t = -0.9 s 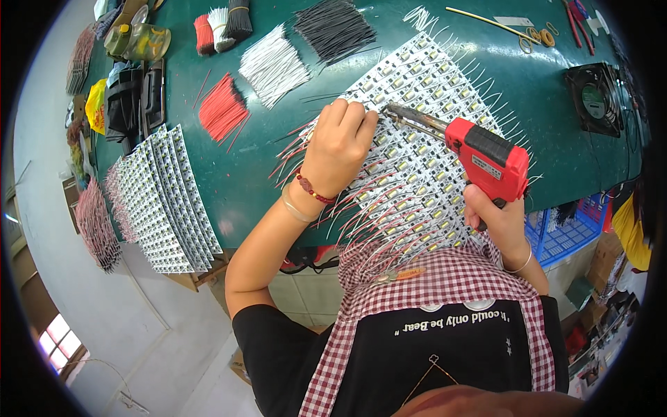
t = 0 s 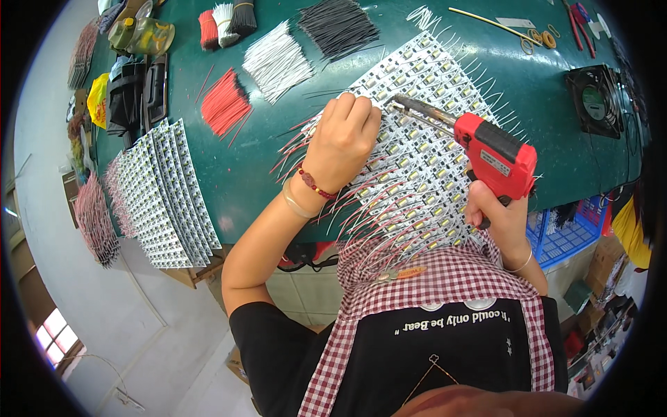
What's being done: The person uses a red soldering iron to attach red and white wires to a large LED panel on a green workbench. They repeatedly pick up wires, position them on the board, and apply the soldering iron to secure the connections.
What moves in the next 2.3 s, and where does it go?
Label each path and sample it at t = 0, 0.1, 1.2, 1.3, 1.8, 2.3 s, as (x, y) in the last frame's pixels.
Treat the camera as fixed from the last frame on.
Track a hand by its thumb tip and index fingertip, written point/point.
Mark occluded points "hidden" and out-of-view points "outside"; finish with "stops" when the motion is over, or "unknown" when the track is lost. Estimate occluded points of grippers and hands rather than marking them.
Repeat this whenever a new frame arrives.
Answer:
red soldering gun: (488, 153) (496, 150) (494, 167) (493, 168) (500, 174) (486, 179)
left hand: (365, 126)/(377, 111) (364, 127)/(375, 112) (373, 141)/(383, 125) stops
right hand: (469, 184)/(471, 182) (477, 180)/(475, 179) (479, 197)/(479, 199) (477, 198)/(477, 199) (477, 206)/(478, 195) (465, 209)/(470, 191)

